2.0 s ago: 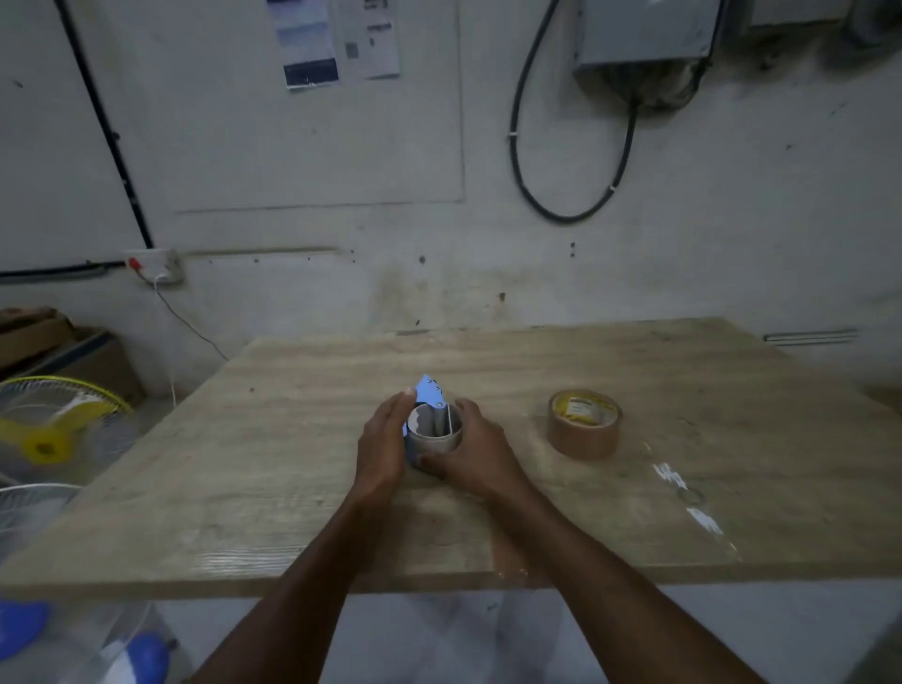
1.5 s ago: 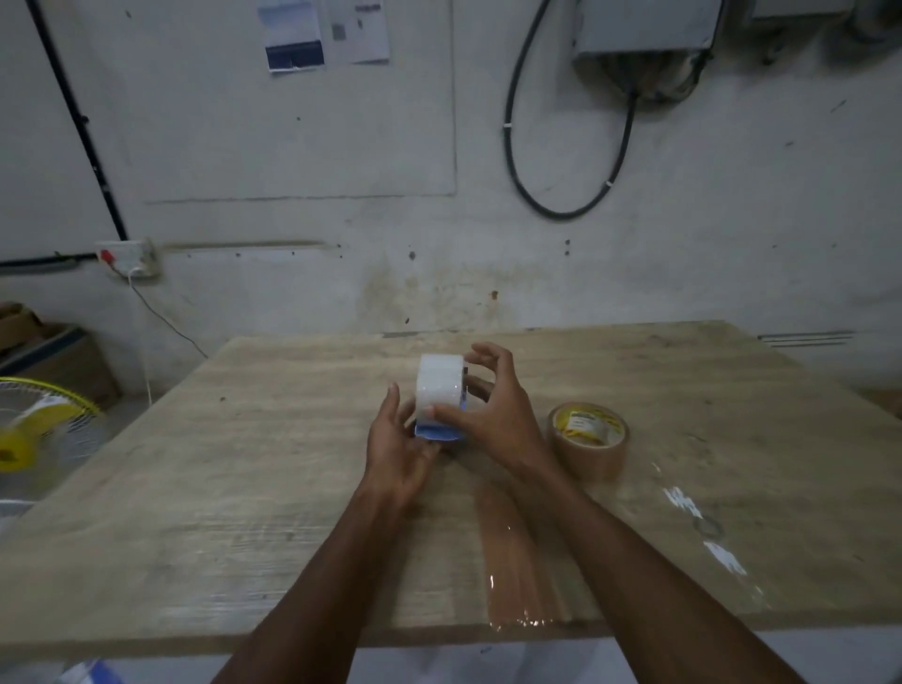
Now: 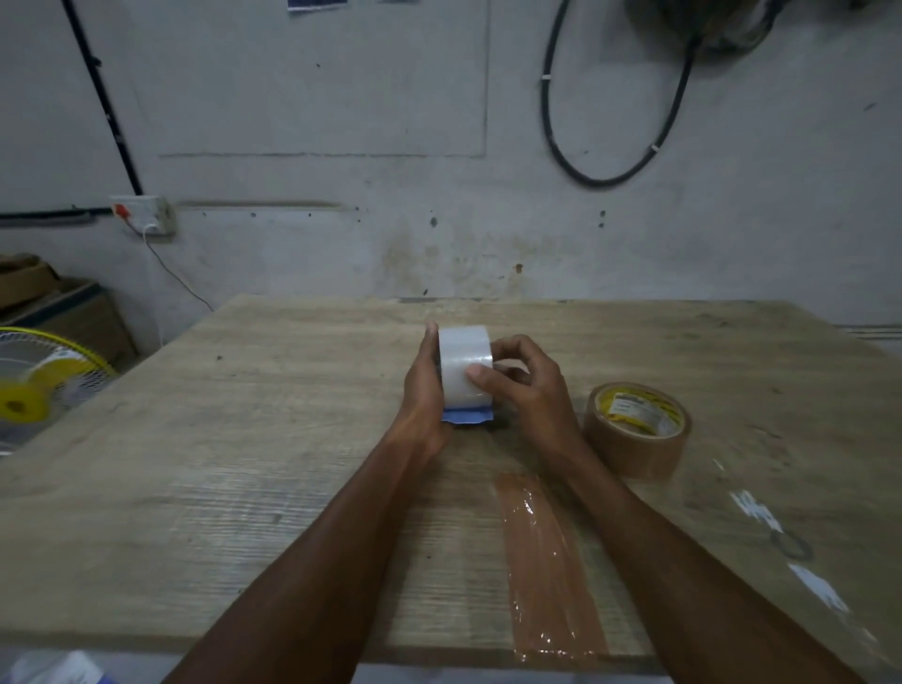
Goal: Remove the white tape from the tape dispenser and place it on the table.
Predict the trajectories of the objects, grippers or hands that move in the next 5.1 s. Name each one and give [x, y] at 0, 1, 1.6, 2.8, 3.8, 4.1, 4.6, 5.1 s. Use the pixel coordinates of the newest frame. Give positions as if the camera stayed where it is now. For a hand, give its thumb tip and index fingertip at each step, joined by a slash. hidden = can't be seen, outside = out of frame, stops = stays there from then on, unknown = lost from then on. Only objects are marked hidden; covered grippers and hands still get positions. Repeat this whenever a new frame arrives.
blue tape dispenser: [465, 409] [472, 406] [478, 399] [456, 371] [453, 369] [457, 370] [472, 368] [511, 373]
white tape roll: [465, 365] [473, 358] [481, 350] [504, 340] [534, 307] [539, 300] [717, 238] [819, 323]
left hand: [434, 326]/[478, 348] [441, 328]/[481, 346] [454, 328]/[487, 338] [439, 333]/[480, 347] [421, 335]/[461, 344] [428, 335]/[470, 346] [451, 326]/[496, 337] [497, 347]/[535, 354]
right hand: [470, 368]/[482, 357] [475, 364]/[472, 351] [486, 333]/[480, 348] [507, 339]/[514, 304] [547, 312]/[533, 309] [556, 313]/[541, 309] [715, 252]/[712, 252] [815, 331]/[816, 333]

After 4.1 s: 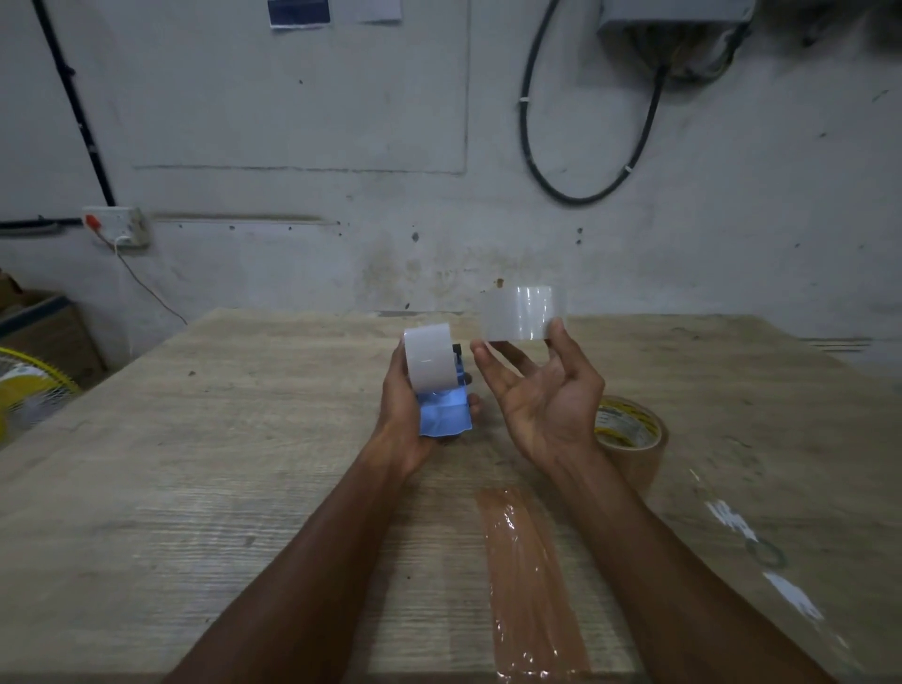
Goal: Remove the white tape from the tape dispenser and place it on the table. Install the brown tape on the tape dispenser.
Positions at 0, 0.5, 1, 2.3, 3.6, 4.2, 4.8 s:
blue tape dispenser: [438, 384] [453, 381] [489, 386] [481, 389] [490, 389] [479, 388] [468, 389]
white tape roll: [519, 313] [687, 254] [784, 335] [761, 357] [745, 403] stops
brown tape roll: [629, 440] [629, 440] [629, 440] [629, 440] [629, 440] [629, 440] [600, 436]
left hand: [409, 348]/[451, 359] [432, 339]/[477, 350] [477, 359]/[516, 366] [462, 352]/[505, 369] [483, 363]/[511, 374] [460, 343]/[500, 364] [448, 343]/[483, 359]
right hand: [536, 326]/[521, 321] [687, 267]/[684, 266] [782, 343]/[783, 345] [726, 364]/[811, 338] [670, 361]/[679, 335] [612, 386]/[614, 347] [571, 425]/[612, 384]

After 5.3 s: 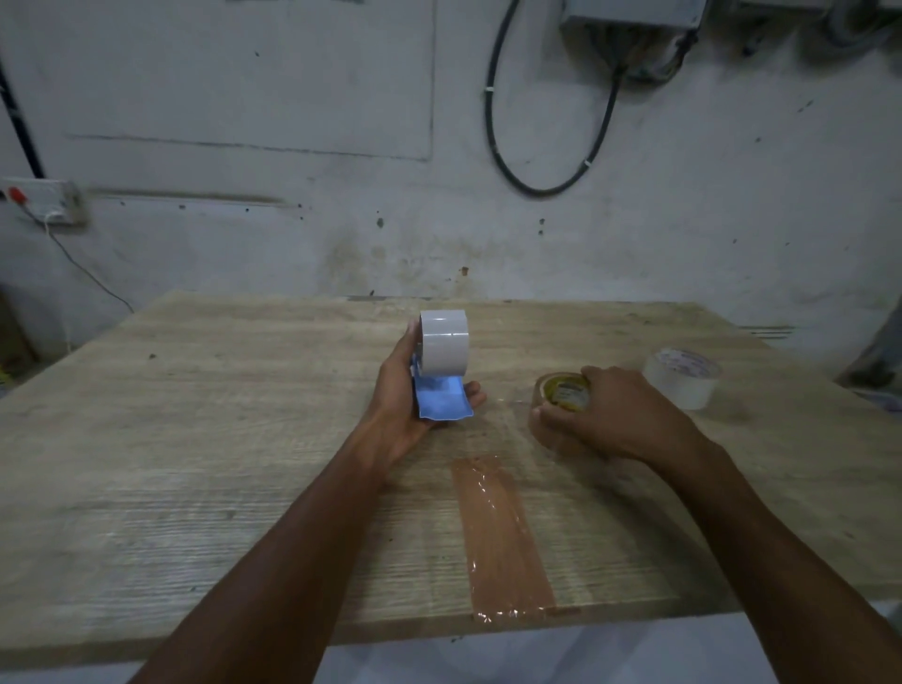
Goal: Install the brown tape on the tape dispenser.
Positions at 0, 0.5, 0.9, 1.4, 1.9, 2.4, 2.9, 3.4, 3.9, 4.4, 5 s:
blue tape dispenser: [443, 369] [439, 365] [442, 366] [443, 376] [448, 390] [449, 414] [450, 409] [449, 409] [447, 410] [447, 412] [439, 416]
brown tape roll: [564, 408] [538, 330] [521, 340] [511, 347] [488, 356] [468, 361] [464, 357] [461, 356] [462, 357] [460, 358] [443, 368]
left hand: [421, 323]/[455, 339] [425, 322]/[463, 334] [429, 320]/[466, 332] [425, 323]/[466, 335] [439, 331]/[474, 346] [437, 329]/[467, 347] [436, 329]/[471, 346] [436, 329]/[470, 345] [430, 329]/[464, 347] [421, 329]/[457, 346] [410, 330]/[455, 355]
right hand: [532, 407]/[578, 396] [536, 343]/[578, 297] [535, 356]/[541, 312] [528, 345]/[505, 333] [510, 343]/[483, 347] [493, 349]/[471, 344] [492, 351]/[470, 367] [485, 352]/[457, 358] [483, 354]/[452, 356] [479, 356]/[450, 362] [457, 380]/[438, 375]

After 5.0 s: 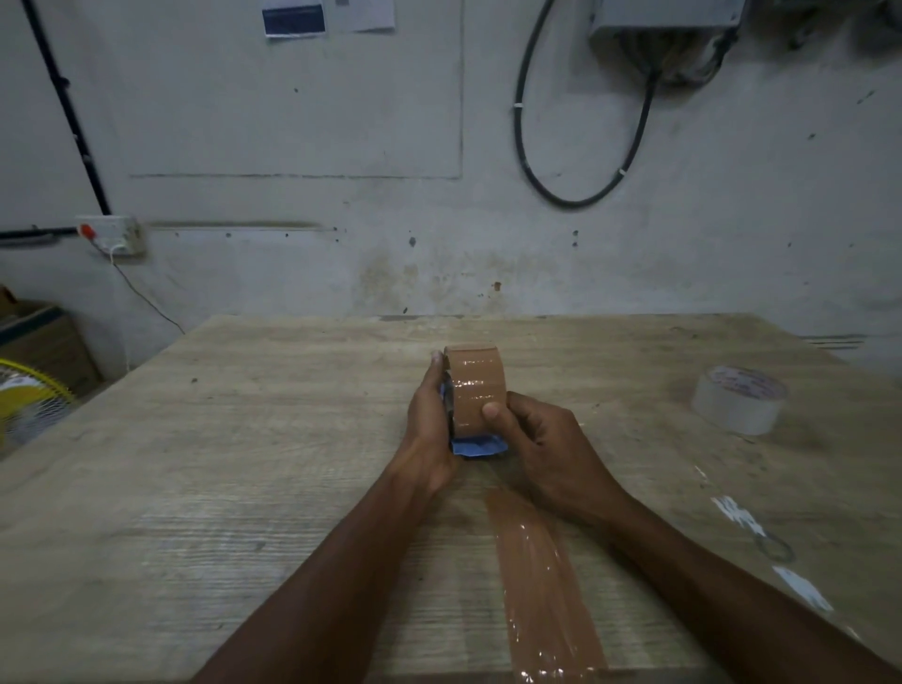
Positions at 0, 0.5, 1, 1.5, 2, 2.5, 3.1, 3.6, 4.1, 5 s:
blue tape dispenser: [472, 441] [464, 447] [453, 400] [458, 400] [456, 398] [462, 357] [460, 353] [460, 350] [466, 352] [469, 354]
brown tape roll: [475, 392] [469, 395] [484, 401] [491, 403] [489, 404] [482, 410] [481, 406] [475, 403] [484, 405] [487, 408]
left hand: [440, 352]/[487, 377] [436, 351]/[484, 378] [442, 344]/[488, 368] [447, 345]/[492, 368] [444, 343]/[491, 367] [446, 343]/[498, 377] [444, 343]/[492, 374] [447, 339]/[494, 375] [458, 342]/[495, 370] [462, 343]/[502, 372]
right hand: [489, 405]/[469, 399] [480, 418]/[460, 411] [501, 399]/[476, 404] [501, 399]/[484, 395] [501, 396]/[484, 395] [481, 428]/[479, 415] [478, 429]/[477, 412] [511, 388]/[512, 392] [496, 364]/[504, 333] [499, 364]/[502, 365]

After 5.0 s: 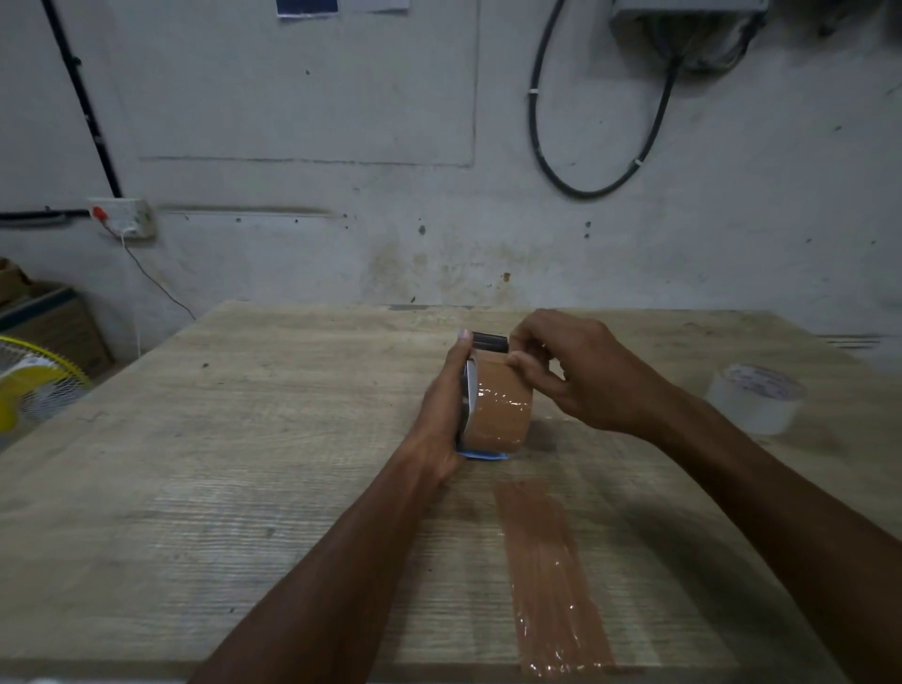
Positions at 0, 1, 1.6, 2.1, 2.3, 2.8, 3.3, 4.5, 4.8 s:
blue tape dispenser: [481, 347] [469, 378] [466, 378] [484, 399] [482, 394] [482, 393] [490, 373] [490, 366] [492, 365]
brown tape roll: [498, 402] [500, 403] [497, 404] [519, 401] [517, 401] [517, 401] [523, 412] stops
left hand: [474, 336]/[512, 366] [476, 340]/[511, 367] [474, 337]/[510, 363] [513, 354]/[532, 374] [514, 363]/[522, 368] [522, 369]/[509, 358] [534, 390]/[514, 348] [531, 388]/[521, 349] [534, 388]/[515, 343]
right hand: [511, 358]/[515, 360] [517, 345]/[494, 342] [509, 357]/[491, 346] [534, 353]/[520, 348] [524, 354]/[521, 338] [521, 345]/[525, 331] [533, 329]/[541, 315] [525, 359]/[526, 360] [530, 352]/[535, 353]

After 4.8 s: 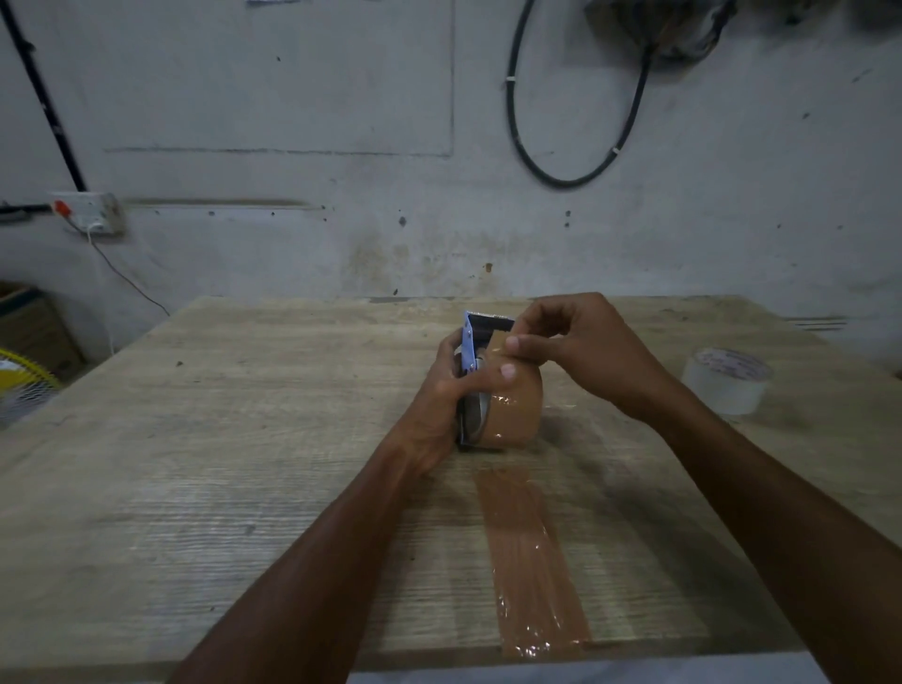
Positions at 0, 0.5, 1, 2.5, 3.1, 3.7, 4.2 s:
brown tape roll: [507, 401] [502, 412] [500, 413] [493, 418] stops
left hand: [512, 377]/[494, 333] [506, 370]/[490, 338] [500, 375]/[488, 328] [488, 359]/[477, 333] [486, 362]/[485, 336] [488, 361]/[498, 360] [490, 366]/[499, 365]
right hand: [507, 341]/[512, 342] [496, 337]/[494, 339] [508, 336]/[509, 341] [504, 352]/[500, 353] [509, 332]/[503, 338] [507, 325]/[503, 334] [506, 324]/[501, 330]

